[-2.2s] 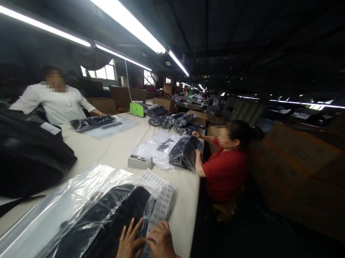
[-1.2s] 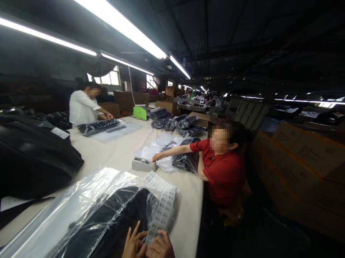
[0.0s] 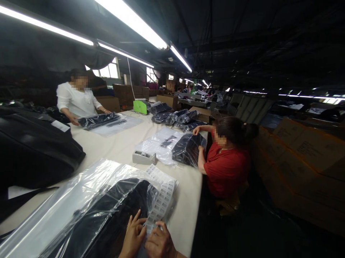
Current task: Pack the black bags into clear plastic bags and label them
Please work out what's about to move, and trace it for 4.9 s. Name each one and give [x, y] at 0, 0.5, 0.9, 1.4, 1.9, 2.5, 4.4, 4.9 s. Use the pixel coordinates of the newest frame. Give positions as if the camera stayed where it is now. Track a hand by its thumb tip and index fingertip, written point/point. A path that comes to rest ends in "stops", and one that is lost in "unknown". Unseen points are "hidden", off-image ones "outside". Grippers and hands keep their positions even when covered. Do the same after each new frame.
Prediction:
sheet of barcode labels: [162, 201] [157, 216] [158, 218] [156, 218] [152, 216] [153, 216] [177, 199] [183, 193]
small barcode label: hidden [178, 217] [174, 213] [160, 229] [149, 247] [146, 250] hidden hidden
right hand: [147, 242]/[148, 247] [179, 215]/[180, 217] [178, 214]/[178, 213] [164, 229]/[164, 222] [151, 250]/[152, 241] [150, 253]/[147, 244] [181, 196]/[188, 179] [190, 179]/[191, 166]

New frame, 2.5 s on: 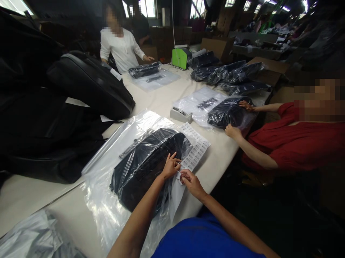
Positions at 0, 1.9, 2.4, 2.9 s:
black bag in clear plastic bag: [147, 170] [147, 170] [147, 170] [155, 152]
sheet of barcode labels: [189, 159] [209, 156] [201, 137] [201, 137]
right hand: [182, 179]/[180, 173] [213, 154]/[225, 143] [227, 144]/[233, 132] [200, 148]/[205, 137]

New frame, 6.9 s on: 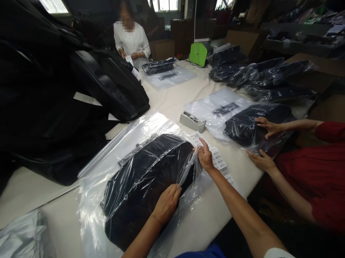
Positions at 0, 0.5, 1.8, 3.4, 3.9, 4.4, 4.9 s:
black bag in clear plastic bag: [148, 188] [151, 192] [137, 204] [181, 144] [172, 152] [165, 158] [145, 169]
small barcode label: hidden hidden hidden hidden [209, 138] [234, 136] hidden
left hand: [176, 195]/[182, 188] [193, 210]/[189, 195] [164, 243]/[168, 232] unknown
right hand: [200, 147]/[200, 138] [205, 148]/[205, 140] [169, 170]/[172, 154] [209, 136]/[204, 136] [209, 146]/[211, 141] [238, 143]/[239, 139] [226, 177]/[223, 162]

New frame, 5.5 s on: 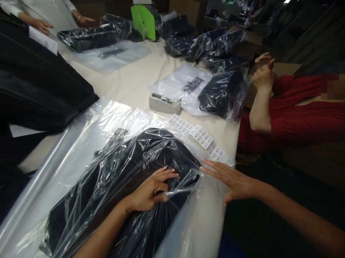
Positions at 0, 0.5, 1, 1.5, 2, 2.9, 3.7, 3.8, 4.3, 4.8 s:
black bag in clear plastic bag: [121, 190] [124, 188] [125, 181] [126, 184] [124, 183] [127, 179] [141, 160] [145, 158] stops
left hand: [170, 200]/[164, 201] [169, 199]/[164, 200] [169, 196]/[165, 203] [169, 201]/[163, 209] [165, 194]/[161, 203] [167, 200]/[163, 191] [165, 184]/[181, 177] [165, 183]/[181, 175] [169, 185]/[183, 175] [167, 185]/[181, 175]
right hand: [221, 204]/[203, 169] [220, 160]/[215, 161] [229, 157]/[220, 141] [205, 176]/[202, 180] [189, 162]/[191, 164] [188, 157]/[190, 156] [182, 156]/[187, 135] [184, 156]/[189, 135] [242, 163]/[240, 161] [232, 163]/[227, 157]

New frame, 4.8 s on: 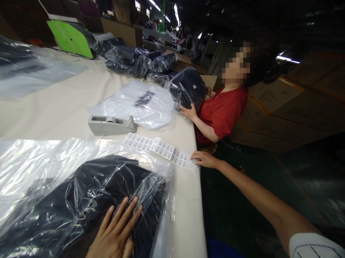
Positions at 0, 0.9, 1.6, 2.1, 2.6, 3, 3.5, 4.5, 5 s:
small barcode label: [194, 163] [194, 163] [194, 163] [194, 163] [194, 163] [193, 157] [161, 179] [142, 185] [147, 183]
left hand: [128, 232]/[144, 208] [128, 233]/[144, 208] [127, 234]/[143, 209] [127, 234]/[143, 209] [127, 234]/[143, 209] [127, 233]/[143, 208] [125, 237]/[141, 210] [122, 239]/[140, 209] [123, 239]/[141, 209]

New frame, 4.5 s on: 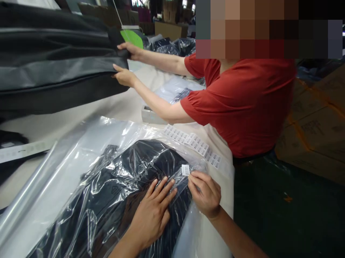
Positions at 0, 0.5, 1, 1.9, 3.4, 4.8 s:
small barcode label: [185, 170] [192, 169] [181, 172] [230, 166] [224, 168] [224, 168]
right hand: [191, 179]/[189, 177] [196, 179]/[195, 180] [185, 180]/[183, 181] [235, 169]/[232, 170] [170, 107]/[169, 107] [182, 113]/[181, 115]

